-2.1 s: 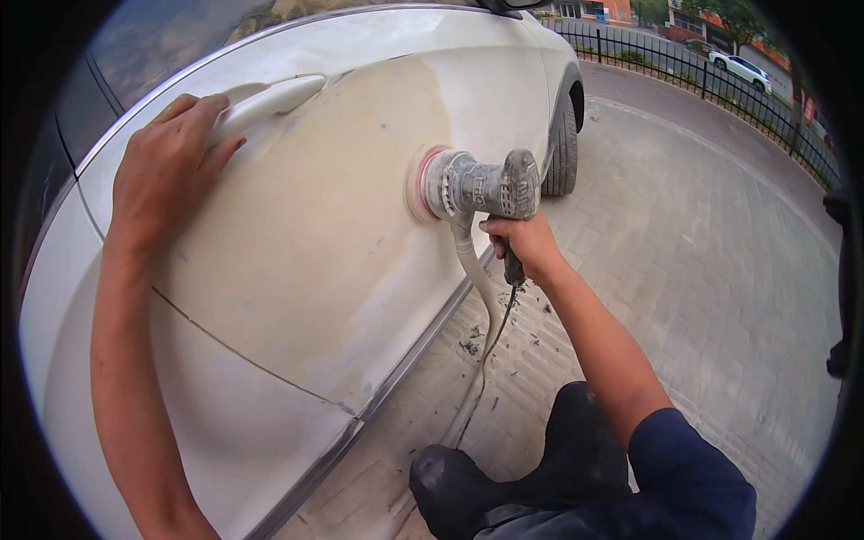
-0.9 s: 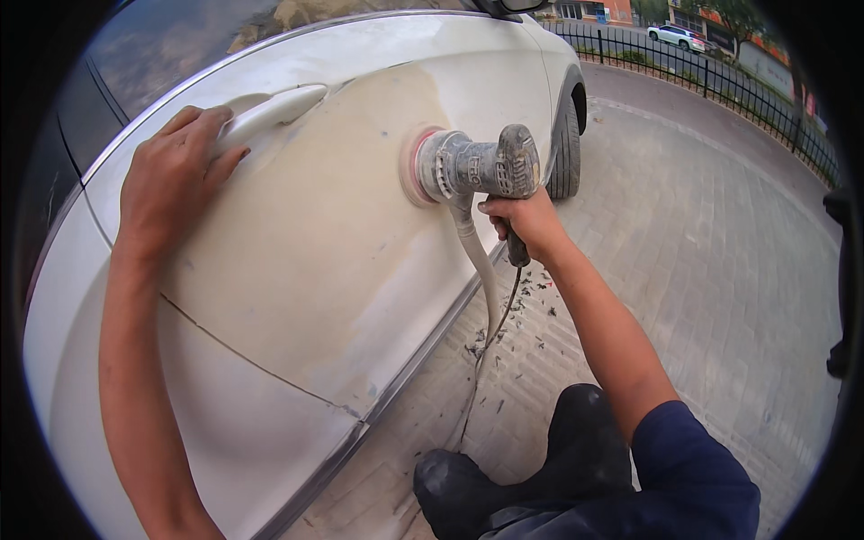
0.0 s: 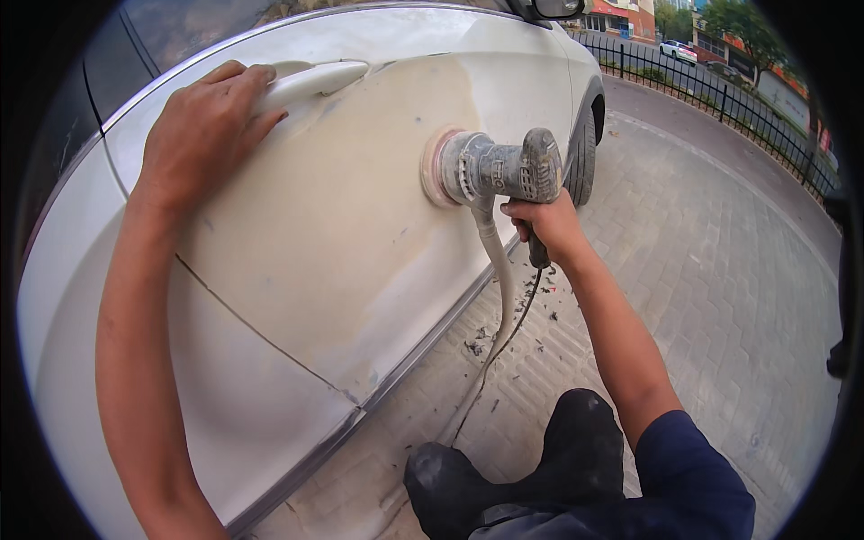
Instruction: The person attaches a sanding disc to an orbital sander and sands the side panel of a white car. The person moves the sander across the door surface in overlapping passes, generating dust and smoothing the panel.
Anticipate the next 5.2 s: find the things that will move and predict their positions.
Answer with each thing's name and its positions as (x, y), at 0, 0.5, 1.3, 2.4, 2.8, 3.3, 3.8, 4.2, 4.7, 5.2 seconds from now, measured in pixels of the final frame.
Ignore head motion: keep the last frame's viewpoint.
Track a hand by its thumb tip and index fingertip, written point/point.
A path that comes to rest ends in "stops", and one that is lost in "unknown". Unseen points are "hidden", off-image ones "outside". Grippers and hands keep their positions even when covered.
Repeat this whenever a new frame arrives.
dusty grey orbital sander: (491, 169) (460, 159) (465, 181) (481, 172) (482, 174) (486, 173) (483, 170) (473, 167) (418, 275) (398, 232)
right hand: (508, 206)/(516, 212) (484, 202)/(493, 206) (484, 225)/(493, 229) (499, 215)/(506, 212) (498, 211)/(505, 211) (499, 214)/(506, 215) (499, 211)/(508, 219) (491, 208)/(500, 217) (435, 318)/(443, 298) (415, 295)/(422, 269)

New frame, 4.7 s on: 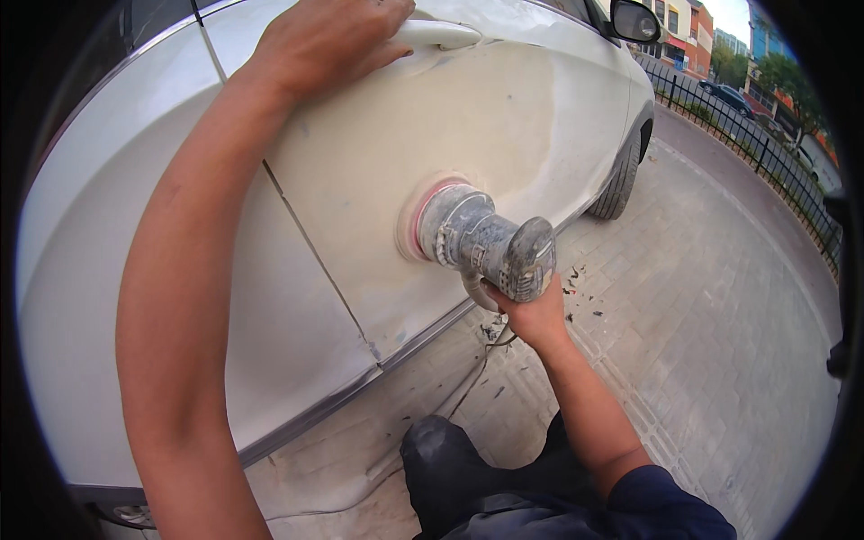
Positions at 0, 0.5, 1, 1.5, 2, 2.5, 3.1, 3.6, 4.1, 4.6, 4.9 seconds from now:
dusty grey orbital sander: (478, 239) (474, 192) (451, 261) (448, 273) (417, 218) (422, 294) (420, 319) (415, 318) (434, 286) (471, 247) (438, 304)
right hand: (487, 283)/(496, 266) (479, 254)/(488, 232) (453, 308)/(464, 282) (450, 313)/(460, 288) (428, 288)/(437, 264) (423, 342)/(432, 318) (419, 361)/(430, 338) (418, 362)/(424, 341) (432, 337)/(440, 314) (459, 300)/(468, 281) (436, 336)/(448, 318)

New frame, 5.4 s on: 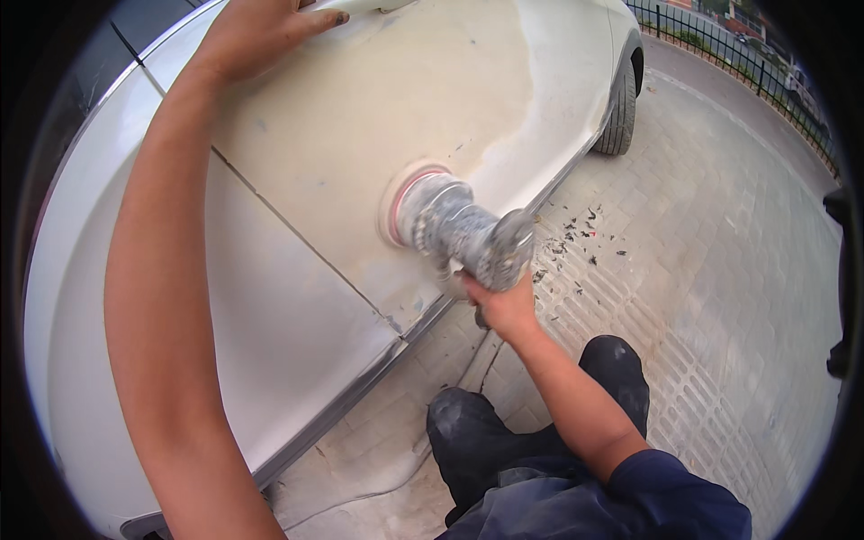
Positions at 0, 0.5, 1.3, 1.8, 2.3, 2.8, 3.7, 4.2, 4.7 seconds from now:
dusty grey orbital sander: (459, 227) (509, 169) (525, 147) (409, 196) (445, 149) (516, 141) (447, 172) (499, 162) (516, 150)
right hand: (462, 275)/(466, 260) (501, 215)/(509, 215) (520, 194)/(524, 195) (450, 240)/(454, 221) (466, 201)/(471, 184) (516, 187)/(519, 186) (474, 214)/(481, 196) (508, 207)/(514, 199) (523, 193)/(526, 186)

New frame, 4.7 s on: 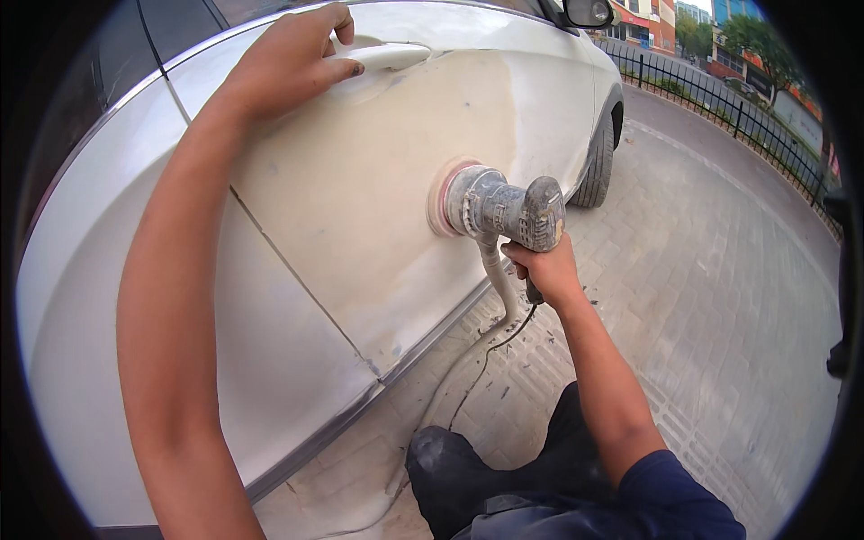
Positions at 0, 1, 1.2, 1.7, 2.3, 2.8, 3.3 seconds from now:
dusty grey orbital sander: (498, 208) (467, 142) (472, 204) (454, 175) (415, 233) (498, 184) (483, 209)
left hand: (351, 67)/(333, 43) (353, 63)/(334, 45) (356, 64)/(334, 48) (356, 59)/(340, 48) (347, 51)/(329, 49) (329, 71)/(311, 61) (318, 74)/(298, 65)
right hand: (502, 248)/(505, 242) (488, 197)/(500, 197) (488, 240)/(494, 223) (472, 222)/(480, 203) (447, 271)/(453, 259) (503, 224)/(510, 226) (493, 246)/(499, 240)

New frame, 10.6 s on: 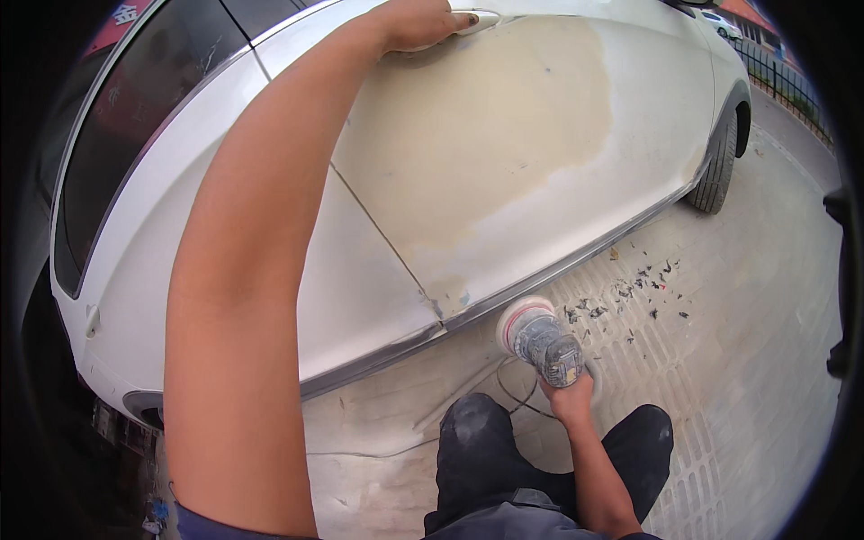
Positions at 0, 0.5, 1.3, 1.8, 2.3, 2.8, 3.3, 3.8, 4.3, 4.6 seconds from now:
dusty grey orbital sander: (543, 340) (474, 266) (389, 168) (350, 146) (508, 167) (619, 179) (638, 163) (644, 122) (649, 113) (649, 130)
left hand: (469, 22)/(435, 29) (355, 16)/(348, 5) outside outside (357, 14)/outside (367, 41)/(359, 1) (407, 48)/(402, 3) (409, 48)/(404, 11) (400, 43)/(392, 20) (401, 45)/(390, 23)
right hand: (543, 378)/(550, 365) (479, 316)/(487, 300) (418, 217)/(433, 200) (391, 189)/(409, 174) (501, 213)/(520, 210) (610, 207)/(615, 215) (633, 193)/(637, 200) (645, 154)/(652, 162) (651, 146)/(657, 153) (651, 160)/(658, 167)

